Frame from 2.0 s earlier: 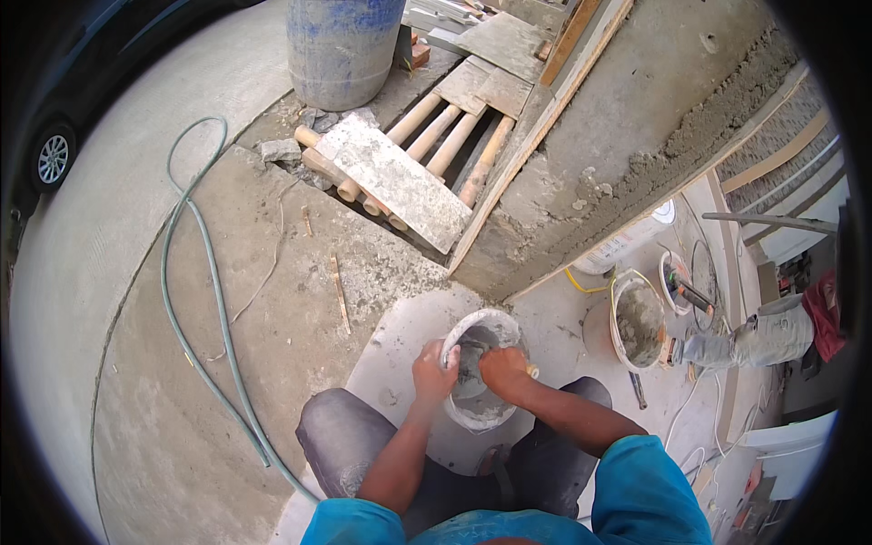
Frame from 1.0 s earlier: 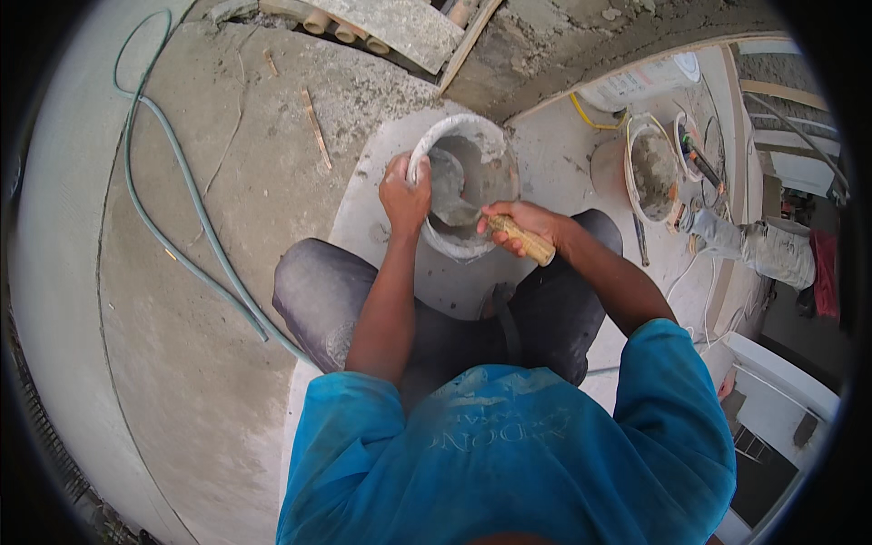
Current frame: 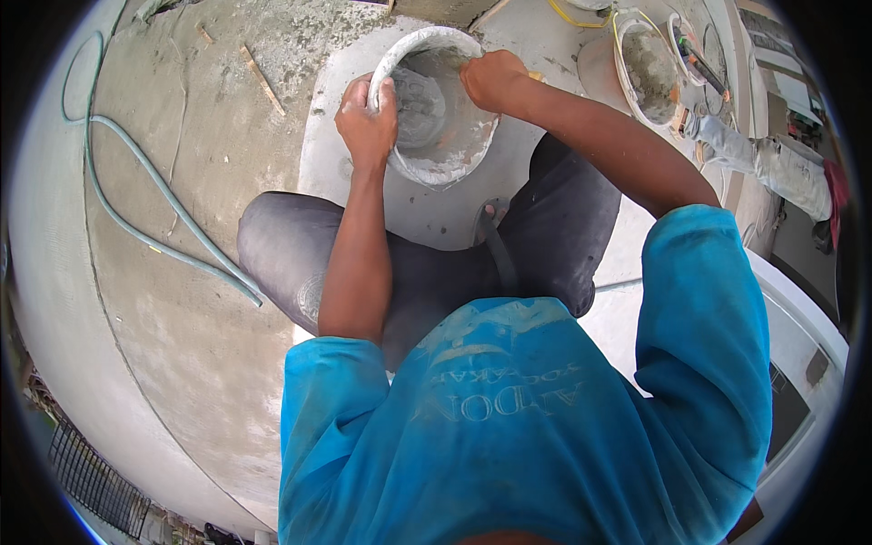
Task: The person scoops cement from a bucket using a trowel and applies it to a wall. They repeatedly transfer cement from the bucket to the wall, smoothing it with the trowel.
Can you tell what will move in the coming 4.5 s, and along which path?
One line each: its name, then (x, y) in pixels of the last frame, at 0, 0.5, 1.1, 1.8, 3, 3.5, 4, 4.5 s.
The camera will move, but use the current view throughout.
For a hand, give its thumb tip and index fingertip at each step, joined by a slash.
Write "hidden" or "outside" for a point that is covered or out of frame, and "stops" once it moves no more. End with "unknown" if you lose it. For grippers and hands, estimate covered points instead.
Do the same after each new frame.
steel trowel with wooden handle: (459, 64) (437, 116) (463, 79) (448, 102) (415, 126) (452, 100) (431, 103) (459, 75)
left hand: (387, 79)/(380, 79) (384, 81)/(381, 78) (391, 74)/(382, 71) (383, 87)/(379, 84) (378, 87)/(368, 95) (392, 86)/(382, 94) (371, 77)/(362, 88) (405, 77)/(397, 79)
right hand: (472, 85)/(475, 78) (437, 116)/(430, 137) (482, 120)/(481, 113) (457, 152)/(460, 151) (429, 167)/(423, 157) (447, 138)/(452, 141) (439, 146)/(437, 144) (479, 111)/(476, 105)

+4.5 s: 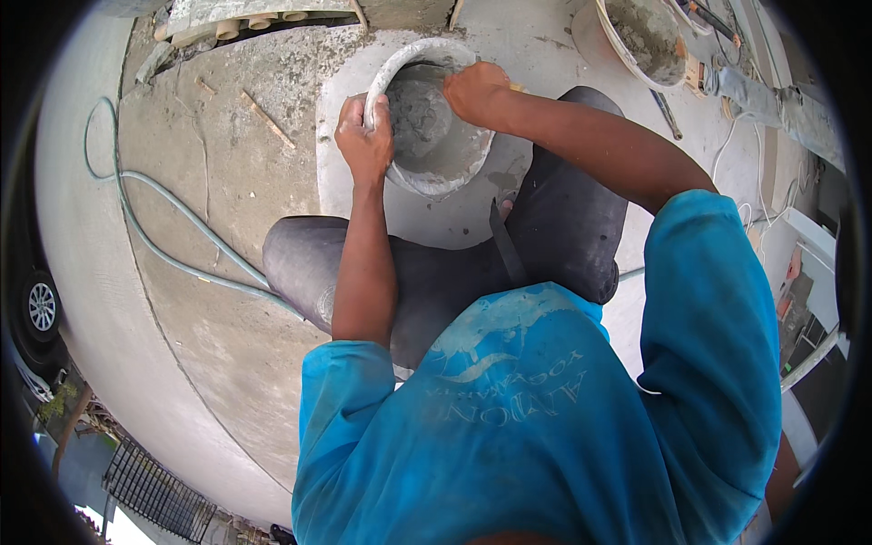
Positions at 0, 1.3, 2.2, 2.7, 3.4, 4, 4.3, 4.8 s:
steel trowel with wooden handle: (440, 76) (459, 84) (446, 116) (464, 104) (448, 147) (425, 125) (427, 142) (470, 116)
left hand: (378, 98)/(374, 100) (373, 92)/(371, 90) (367, 97)/(365, 96) (367, 95)/(364, 94) (367, 91)/(367, 92) (354, 95)/(357, 94) stops
right hand: (469, 107)/(466, 101) (471, 102)/(480, 93) (470, 142)/(467, 127) (511, 103)/(495, 89) (486, 149)/(465, 135) (461, 122)/(455, 112) (464, 138)/(447, 126) (511, 128)/(490, 114)

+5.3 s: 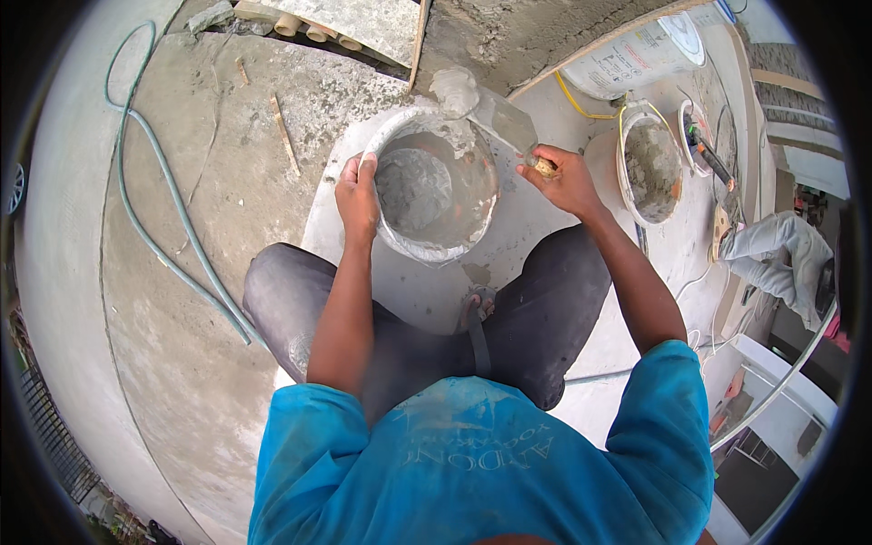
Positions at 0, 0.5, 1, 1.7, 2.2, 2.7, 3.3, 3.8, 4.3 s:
steel trowel with wooden handle: (514, 139) (545, 62) (624, 32) (595, 17) (529, 89) (533, 62) (634, 38) (581, 157) (449, 208)
left hand: (369, 157)/(376, 156) (372, 154)/(379, 154) (371, 152)/(380, 153) (376, 153)/(378, 152) (384, 164)/(376, 155) (374, 167)/(370, 160) (374, 166)/(370, 158) (383, 174)/(382, 157) (395, 164)/(386, 149)
right hand: (518, 169)/(527, 158) (543, 83)/(557, 90) (625, 77)/(638, 80) (600, 51)/(617, 50) (541, 131)/(556, 119) (536, 89)/(554, 78) (640, 75)/(654, 77) (596, 209)/(604, 183) (477, 208)/(470, 200)

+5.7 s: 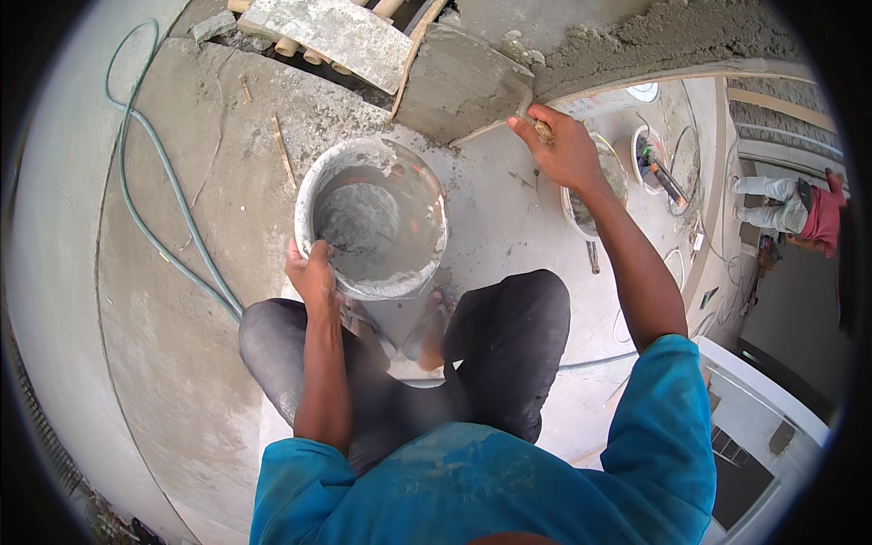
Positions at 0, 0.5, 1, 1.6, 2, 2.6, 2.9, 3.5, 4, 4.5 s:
cement-crusted plastic bucket: (371, 218) (324, 347) (301, 401) (296, 397) (307, 397) (302, 410) (279, 412) hidden hidden hidden
steel trowel with wooden handle: (515, 95) (569, 51) (605, 107) (519, 101) (584, 84) (623, 82) (725, 101) hidden outside (655, 381)
left hand: (325, 245)/(315, 226) (271, 400)/(254, 370) (252, 457)/(236, 427) (242, 464)/(226, 434) (246, 470)/(229, 437) (246, 483)/(221, 440) (227, 482)/(197, 426) unknown
right hand: (512, 125)/(529, 118) (575, 83)/(598, 86) (607, 166)/(622, 160) (516, 137)/(531, 130) (574, 137)/(584, 134) (633, 129)/(640, 126) (738, 205)/(735, 165) unknown

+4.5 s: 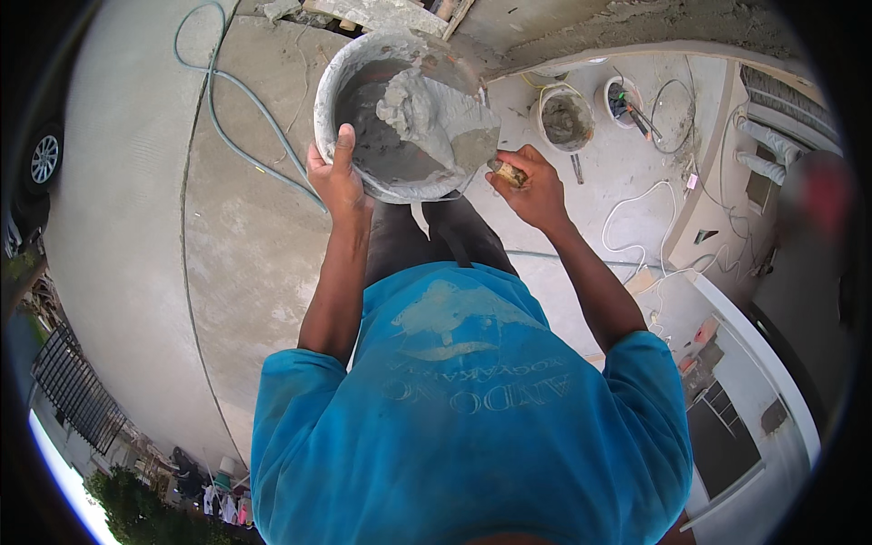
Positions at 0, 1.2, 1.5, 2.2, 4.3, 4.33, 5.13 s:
cement-crusted plastic bucket: (401, 117) (359, 171) (358, 175) (356, 174) (355, 176) (355, 176) (369, 152)
steel trowel with wooden handle: (473, 140) (562, 58) (583, 56) (542, 94) (566, 84) (570, 86) (604, 75)
left hand: (347, 129)/(337, 125) (318, 200)/(298, 194) (318, 202)/(299, 197) (315, 202)/(297, 195) (314, 204)/(294, 196) (314, 204)/(294, 196) (331, 178)/(312, 163)
right hand: (489, 179)/(494, 157) (564, 83)/(584, 79) (585, 80)/(606, 77) (547, 113)/(554, 103) (566, 106)/(577, 102) (570, 109)/(582, 106) (603, 119)/(614, 102)

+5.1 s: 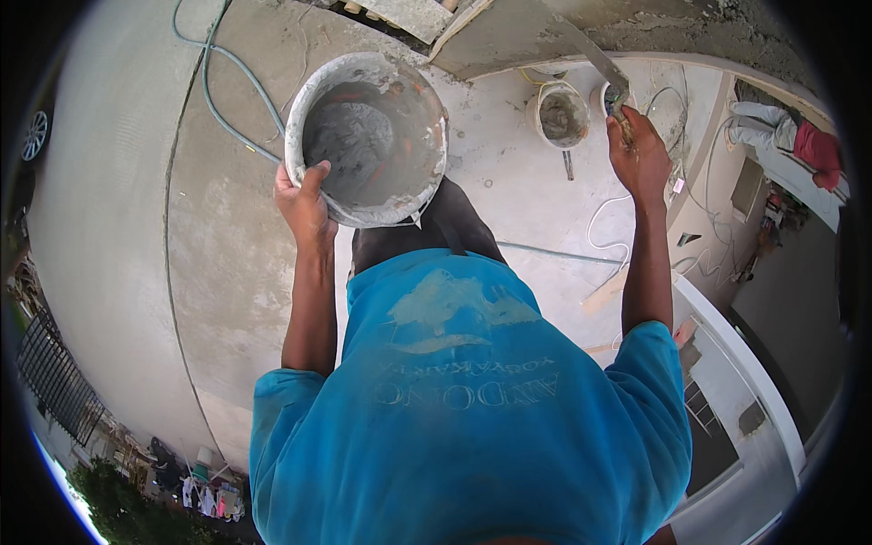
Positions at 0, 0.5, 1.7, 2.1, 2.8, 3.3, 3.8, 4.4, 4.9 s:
cement-crusted plastic bucket: (365, 139) (396, 106) (379, 36) (347, 30) (292, 85) (306, 74) (295, 79) (308, 77) (297, 81)
steel trowel with wooden handle: (610, 79) (457, 91) (367, 97) (400, 118) (598, 54) (667, 61) (588, 61) (673, 71) (621, 75)
left hand: (324, 164)/(306, 148) (344, 144)/(314, 102) (328, 47)/(309, 18) (289, 14)/(285, 3) (236, 97)/(225, 87) (247, 88)/(238, 77) (237, 90)/(222, 81) (246, 87)/(235, 78) (237, 94)/(223, 82)
right hand: (605, 121)/(617, 106) (499, 114)/(488, 89) (377, 154)/(388, 119) (381, 170)/(413, 149) (604, 90)/(615, 89) (687, 90)/(699, 98) (586, 93)/(597, 89) (678, 107)/(691, 98) (621, 111)/(633, 108)

